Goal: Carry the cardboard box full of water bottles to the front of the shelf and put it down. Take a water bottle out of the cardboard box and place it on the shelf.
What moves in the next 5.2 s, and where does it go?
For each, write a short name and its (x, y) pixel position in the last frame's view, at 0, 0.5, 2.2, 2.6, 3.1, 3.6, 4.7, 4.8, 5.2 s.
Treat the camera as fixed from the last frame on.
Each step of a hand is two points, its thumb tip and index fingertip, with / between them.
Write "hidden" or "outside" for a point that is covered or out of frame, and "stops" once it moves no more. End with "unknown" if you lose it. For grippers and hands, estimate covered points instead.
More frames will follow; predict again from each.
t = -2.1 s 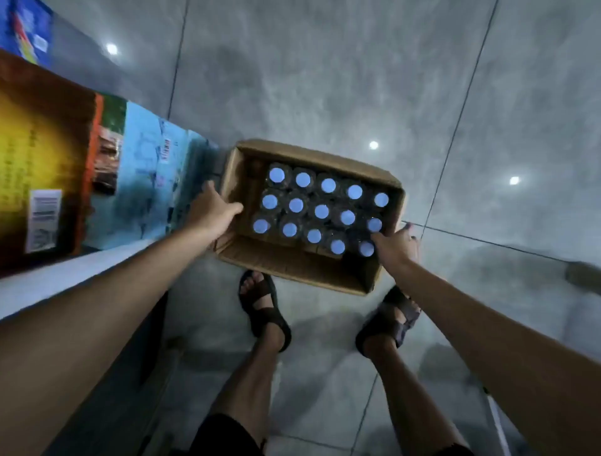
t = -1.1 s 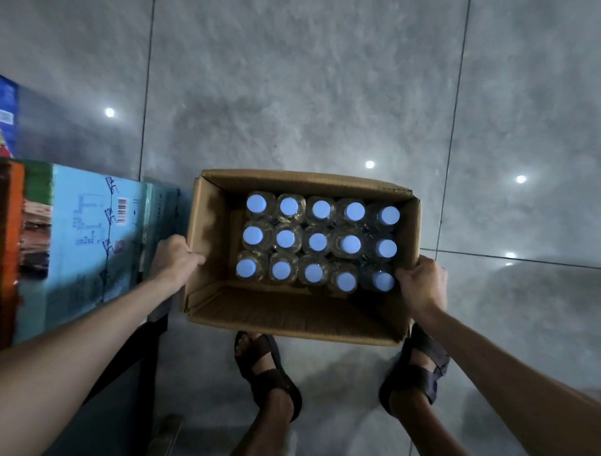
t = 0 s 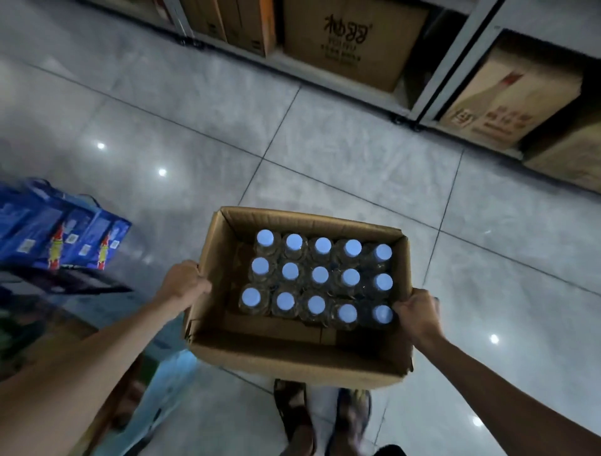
open cardboard box: (300, 295) (264, 170) (218, 97) (225, 94) stops
blue-capped water bottle: (378, 313) (378, 313) (378, 313) (378, 313) (270, 130) (217, 41) outside outside outside
left hand: (208, 283)/(200, 279) (163, 135)/(154, 126) (160, 48)/(157, 48) (167, 45)/(163, 44) (165, 45)/(163, 27) (160, 57)/(155, 35) outside outside outside
right hand: (398, 301)/(398, 303) (342, 135)/(344, 135) (244, 74)/(244, 77) (247, 72)/(252, 79) (226, 67)/(230, 62) (229, 68)/(232, 63) outside outside outside

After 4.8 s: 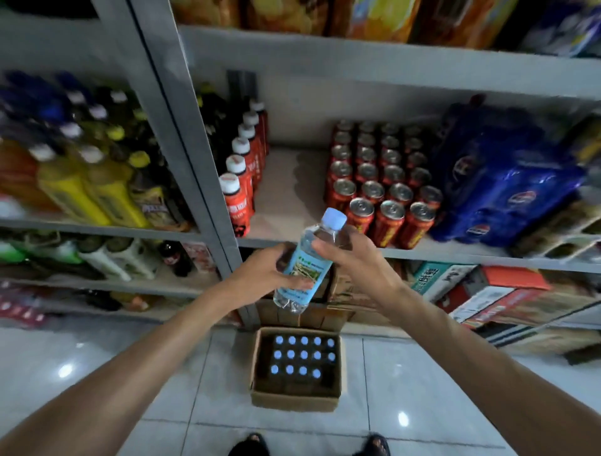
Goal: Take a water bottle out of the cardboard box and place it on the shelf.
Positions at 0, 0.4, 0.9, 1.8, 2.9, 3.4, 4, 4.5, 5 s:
blue-capped water bottle: (310, 262) (308, 220) (279, 188) (284, 169) (277, 133) stops
left hand: (314, 284)/(308, 259) (317, 236)/(304, 221) (236, 215)/(229, 229) (288, 241)/(279, 224) (283, 234)/(281, 202) unknown
right hand: (311, 244)/(317, 233) (303, 226)/(301, 218) (272, 202)/(284, 184) (280, 190)/(292, 175) (274, 155)/(284, 143) (277, 148)/(287, 138) (283, 170)/(290, 161) (317, 320)/(314, 314) (295, 386)/(295, 379)

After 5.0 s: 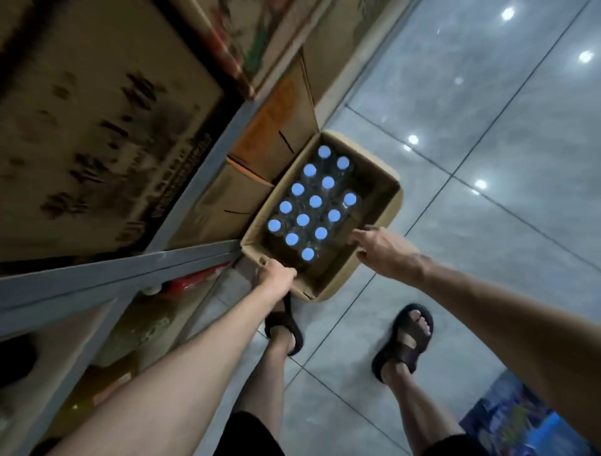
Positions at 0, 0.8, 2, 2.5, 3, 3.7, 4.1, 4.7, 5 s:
left hand: (295, 275)/(282, 273) (306, 287)/(289, 257) unknown
right hand: (352, 250)/(343, 241) (316, 259)/(310, 243) unknown

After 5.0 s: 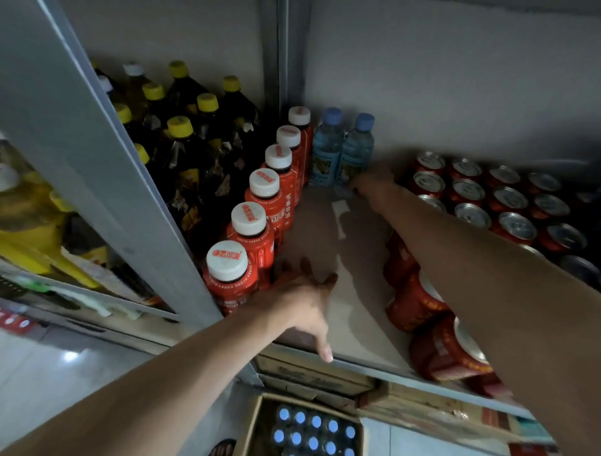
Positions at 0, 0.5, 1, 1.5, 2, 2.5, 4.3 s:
blue-capped water bottle: outside outside outside outside outside outside (381, 218)
left hand: (329, 362)/(332, 278) (373, 323)/(369, 299) outside outside/(274, 452) outside/(275, 441) outside (346, 365)/(320, 302)
right hand: (347, 181)/(356, 175) (412, 365)/(410, 357) outside outside/(298, 455) outside outside (362, 221)/(399, 197)

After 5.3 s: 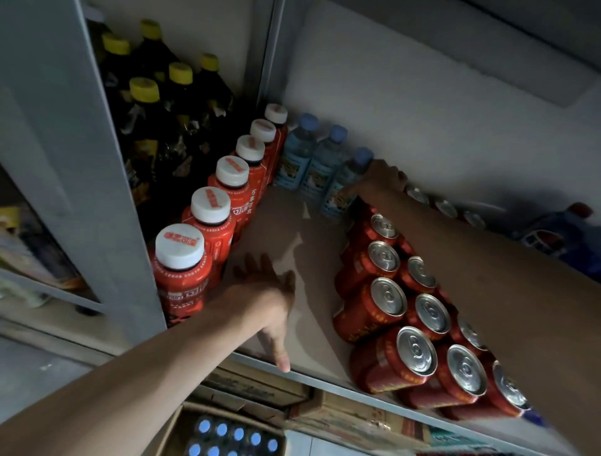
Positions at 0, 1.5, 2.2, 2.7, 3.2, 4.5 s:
blue-capped water bottle: (345, 184) (349, 175) stops
blue-capped water bottle: (213, 451) (213, 451) (213, 451) (213, 451) (213, 453) outside
left hand: (295, 292)/(284, 254) (290, 354)/(283, 265) outside outside (183, 455)/(193, 408) outside
right hand: (337, 191)/(368, 173) (348, 186)/(370, 164) outside outside outside/(217, 439) outside

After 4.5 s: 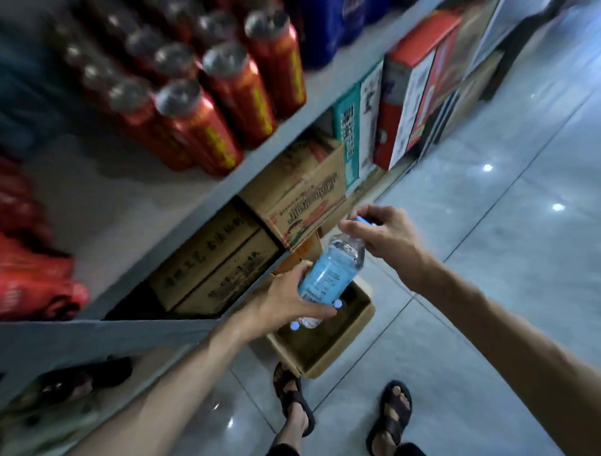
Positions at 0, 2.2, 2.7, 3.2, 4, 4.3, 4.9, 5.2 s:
blue-capped water bottle: (331, 273) outside outside outside outside outside hidden hidden
right hand: (340, 224)/(349, 228) outside unknown

